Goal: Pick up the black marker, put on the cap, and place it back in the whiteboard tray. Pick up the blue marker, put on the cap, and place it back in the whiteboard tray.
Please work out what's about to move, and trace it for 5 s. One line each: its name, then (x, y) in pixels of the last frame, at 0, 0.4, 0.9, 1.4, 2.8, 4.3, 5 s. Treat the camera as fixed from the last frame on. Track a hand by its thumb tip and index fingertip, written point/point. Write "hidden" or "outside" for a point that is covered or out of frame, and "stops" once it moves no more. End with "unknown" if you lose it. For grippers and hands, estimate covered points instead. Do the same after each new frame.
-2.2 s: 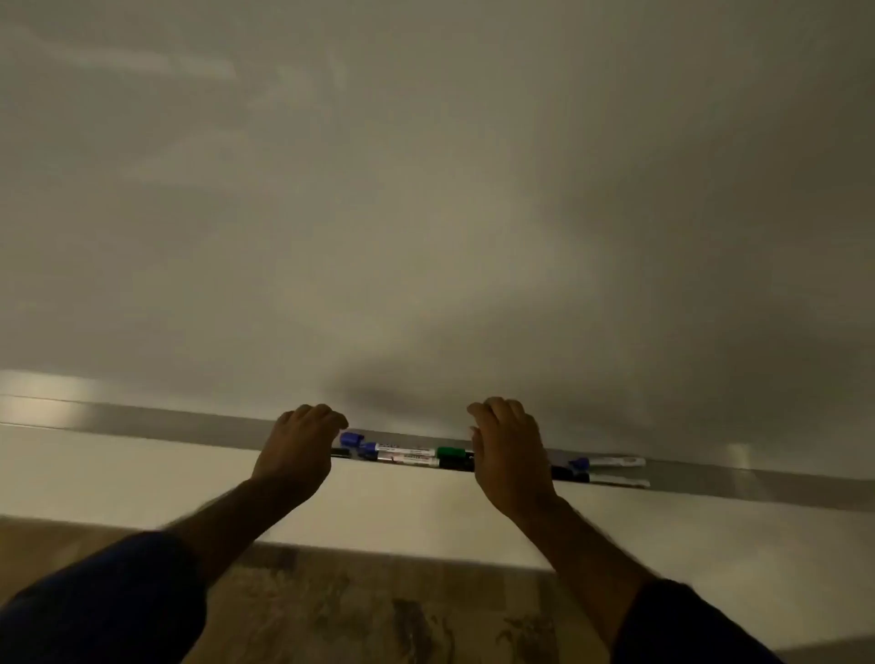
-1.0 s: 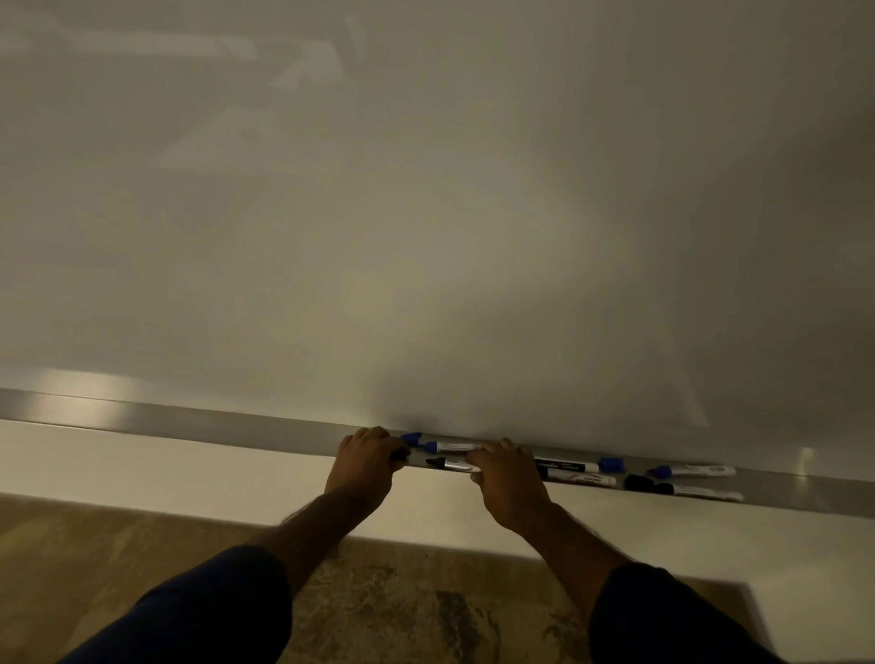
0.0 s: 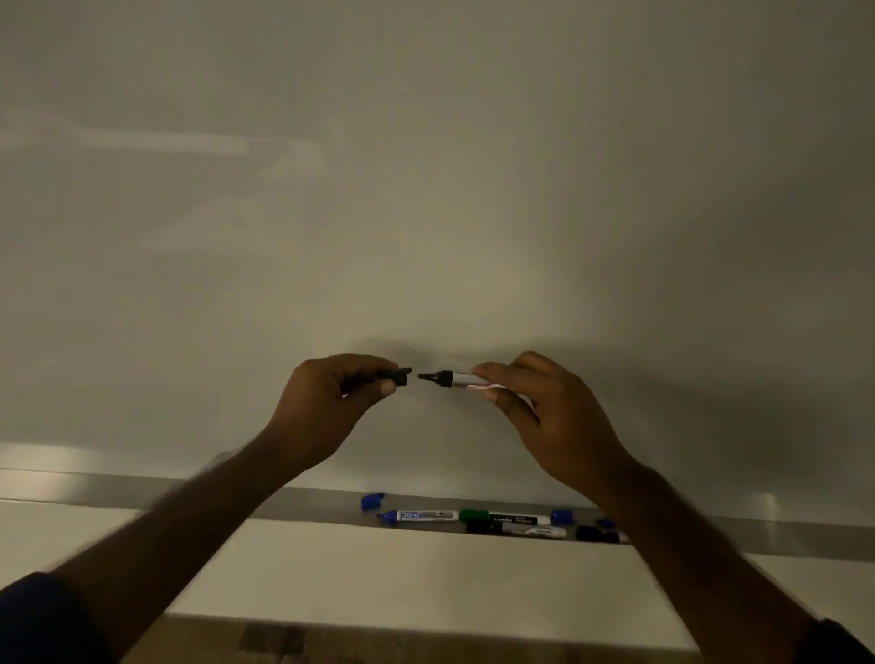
black marker with silver and red label: (469, 382) (510, 367) (554, 372) (571, 375) (438, 457) (415, 521) (423, 524)
black marker cap: (392, 376) (435, 358) (495, 367) (515, 370) (405, 455) (384, 518) (383, 521)
left hand: (387, 384)/(397, 366) (428, 364)/(445, 347) (479, 369)/(501, 363) (496, 365)/(519, 364) (398, 455)/(410, 443) (371, 515)/(384, 506) (368, 500)/(369, 501)
right hand: (490, 390)/(477, 363) (528, 373)/(509, 343) (565, 375)/(553, 355) (587, 371)/(571, 362) (452, 457)/(446, 450) (428, 515)/(418, 506) (432, 506)/(432, 508)

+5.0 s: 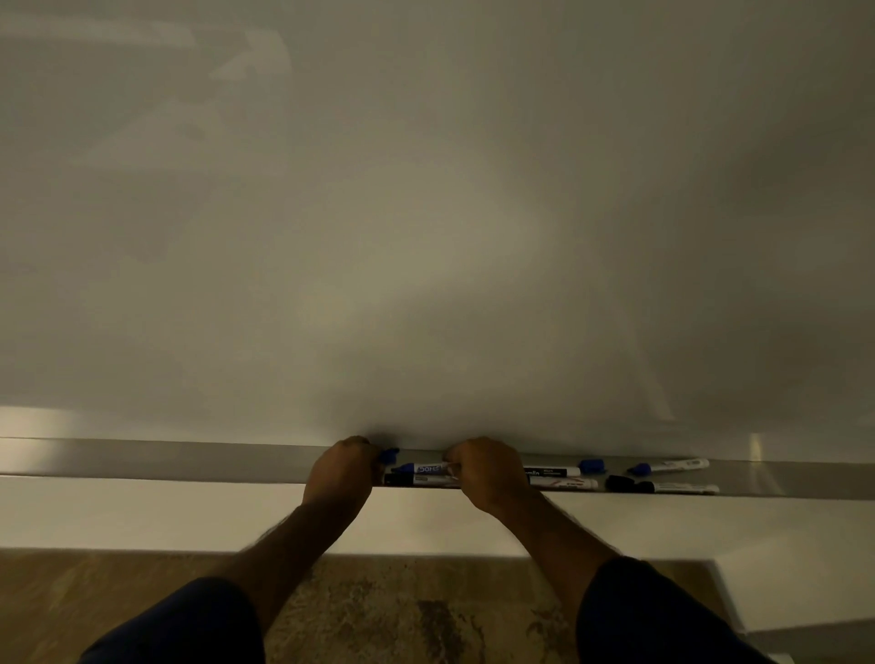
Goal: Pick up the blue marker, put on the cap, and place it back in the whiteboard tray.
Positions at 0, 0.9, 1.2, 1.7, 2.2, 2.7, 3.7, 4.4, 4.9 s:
blue marker with white barrel: (432, 468) (493, 405) (569, 348) (827, 226) outside outside (605, 267) (455, 432) (435, 464)
blue marker cap: (387, 456) (388, 410) (451, 358) (659, 208) outside outside (554, 258) (417, 427) (398, 462)
left hand: (380, 460)/(381, 459) (390, 424)/(396, 402) (453, 380)/(449, 360) (650, 251)/(671, 178) outside outside (534, 267)/(552, 232) (401, 430)/(410, 415) (377, 466)/(390, 451)
right hand: (452, 464)/(451, 464) (525, 413)/(523, 407) (609, 366)/(599, 349) outside outside outside (665, 260)/(631, 252) (475, 428)/(468, 432) (456, 461)/(451, 465)

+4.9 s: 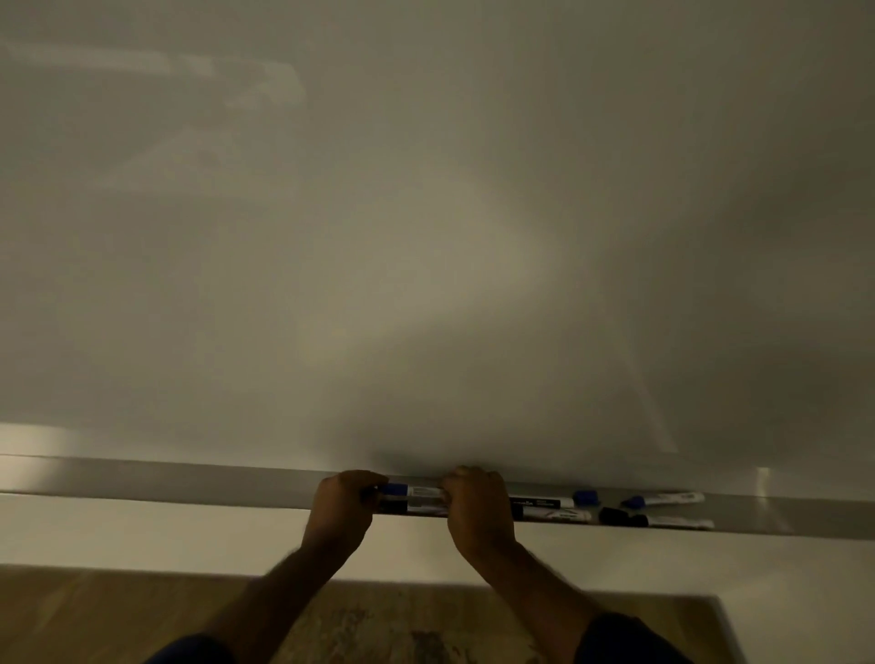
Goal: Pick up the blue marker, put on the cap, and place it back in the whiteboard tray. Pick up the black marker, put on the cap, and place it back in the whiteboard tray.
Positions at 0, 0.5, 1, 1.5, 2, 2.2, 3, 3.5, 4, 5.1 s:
blue marker with white barrel: (428, 491) (424, 497) (433, 495) (448, 499) (472, 497) (476, 504) (471, 507) stops
black marker with silver and red label: (554, 513) (554, 513) (554, 513) (554, 513) (554, 513) (539, 514) (542, 515) (572, 507) (639, 415) outside
black marker cap: (495, 513) (495, 513) (495, 513) (495, 513) (495, 513) (495, 513) (493, 511) (494, 512) (530, 413) (794, 166)
left hand: (371, 493)/(383, 477) (360, 498)/(385, 478) (363, 497)/(383, 475) (362, 509)/(390, 485) (407, 511)/(445, 480) (413, 509)/(446, 482) (484, 518)/(491, 487) (500, 518)/(500, 502) (533, 417)/(545, 394) (812, 179)/outside
right hand: (449, 489)/(444, 493) (458, 498)/(443, 494) (477, 491)/(471, 497) (550, 500)/(545, 504) (559, 505)/(541, 501) (559, 509)/(540, 503) (549, 506)/(545, 504) (579, 500)/(572, 496) (656, 414)/(636, 401) outside

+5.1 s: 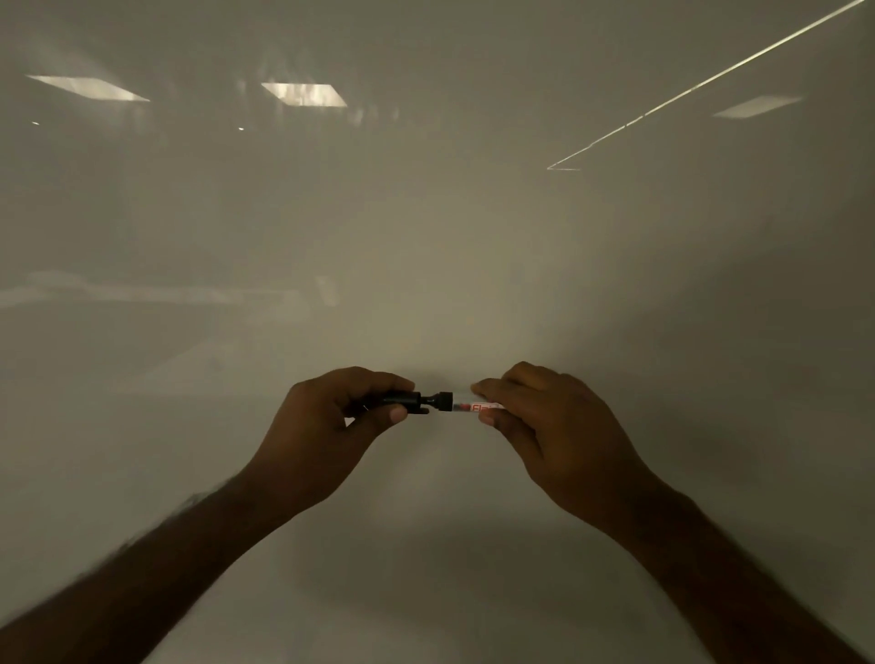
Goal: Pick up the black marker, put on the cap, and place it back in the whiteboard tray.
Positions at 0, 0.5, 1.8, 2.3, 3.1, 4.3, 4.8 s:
black marker with silver and red label: (474, 403) (471, 402) (470, 473) (446, 590) outside outside outside
black marker cap: (401, 403) (424, 404) (419, 472) (405, 590) outside outside outside
left hand: (398, 409)/(413, 385) (413, 407)/(429, 400) (413, 476)/(420, 458) (401, 596)/(409, 581) outside outside outside
right hand: (486, 411)/(472, 389) (485, 406)/(475, 396) (464, 474)/(460, 454) (445, 598)/(448, 600) outside outside outside

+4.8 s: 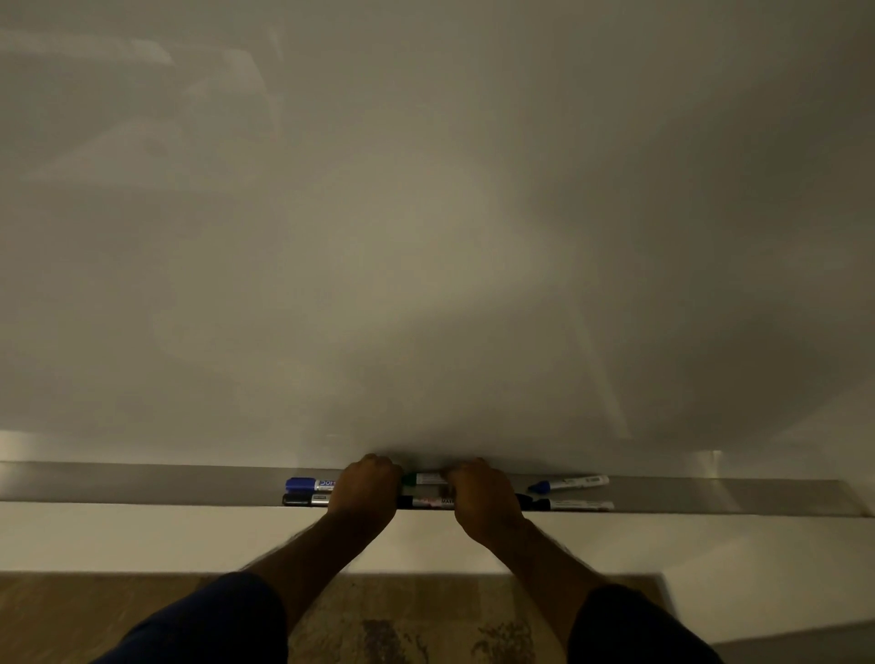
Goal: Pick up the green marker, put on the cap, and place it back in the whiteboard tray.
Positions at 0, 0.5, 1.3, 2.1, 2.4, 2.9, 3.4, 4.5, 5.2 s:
green marker with white barrel: (436, 479) (442, 484) (490, 401) (605, 196) (621, 179) (620, 175) (606, 177) (461, 434) (434, 485)
green marker cap: (406, 478) (407, 461) (411, 416) (454, 177) (476, 166) (535, 161) (543, 157) (423, 434) (402, 488)
left hand: (397, 489)/(398, 481) (398, 492)/(396, 484) (418, 424)/(419, 411) (456, 190)/(483, 137) (476, 191)/(494, 113) (511, 174)/(554, 136) (512, 161)/(552, 135) (420, 441)/(425, 426) (395, 488)/(408, 471)
right hand: (458, 492)/(450, 487) (461, 485)/(465, 492) (517, 406)/(515, 402) (686, 198)/(658, 173) (713, 180)/(677, 153) (699, 171)/(654, 144) (671, 167)/(627, 143) (482, 439)/(470, 424) (461, 485)/(441, 473)

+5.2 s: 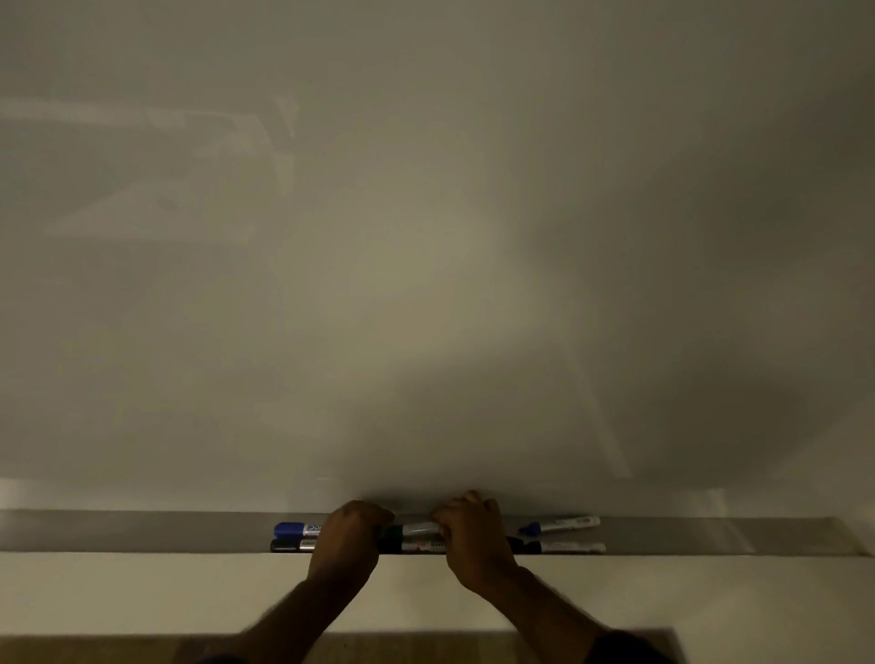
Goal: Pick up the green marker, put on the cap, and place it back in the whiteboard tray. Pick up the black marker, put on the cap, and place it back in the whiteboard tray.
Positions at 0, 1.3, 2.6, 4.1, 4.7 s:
green marker with white barrel: (424, 528) (420, 531) (463, 535) stops
green marker cap: (391, 531) (383, 532) (420, 534) stops
black marker with white barrel: (569, 548) (569, 548) (571, 548) (788, 372) (832, 361)
black marker cap: (515, 545) (515, 545) (518, 549) (593, 356) (630, 341)
left hand: (384, 532)/(398, 514) (350, 543)/(370, 524) (506, 551)/(514, 537) (589, 369)/(602, 330) (620, 353)/(637, 317)
right hand: (450, 528)/(430, 515) (448, 534)/(428, 523) (579, 547)/(565, 531) (722, 366)/(685, 334) (737, 355)/(706, 323)

